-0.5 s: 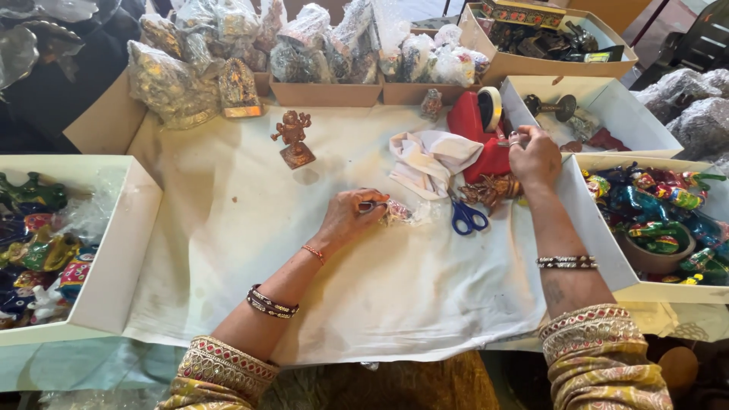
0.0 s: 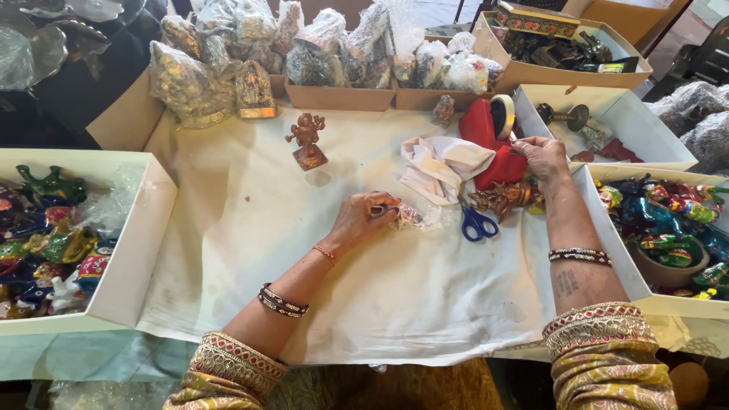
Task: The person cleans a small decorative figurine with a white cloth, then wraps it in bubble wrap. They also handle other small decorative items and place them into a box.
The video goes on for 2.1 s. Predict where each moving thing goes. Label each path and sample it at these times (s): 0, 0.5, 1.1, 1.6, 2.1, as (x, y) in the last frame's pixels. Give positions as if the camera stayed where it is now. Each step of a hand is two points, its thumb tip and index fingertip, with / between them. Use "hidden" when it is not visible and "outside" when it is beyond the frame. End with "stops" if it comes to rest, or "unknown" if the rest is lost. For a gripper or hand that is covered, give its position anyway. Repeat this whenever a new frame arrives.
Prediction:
strip of clear adhesive tape: (515, 136) (519, 142) (528, 171) (398, 206) (397, 207)
right hand: (517, 141)/(514, 143) (525, 148)/(525, 151) (522, 166)/(523, 170) (401, 203)/(405, 212) (403, 206)/(411, 211)

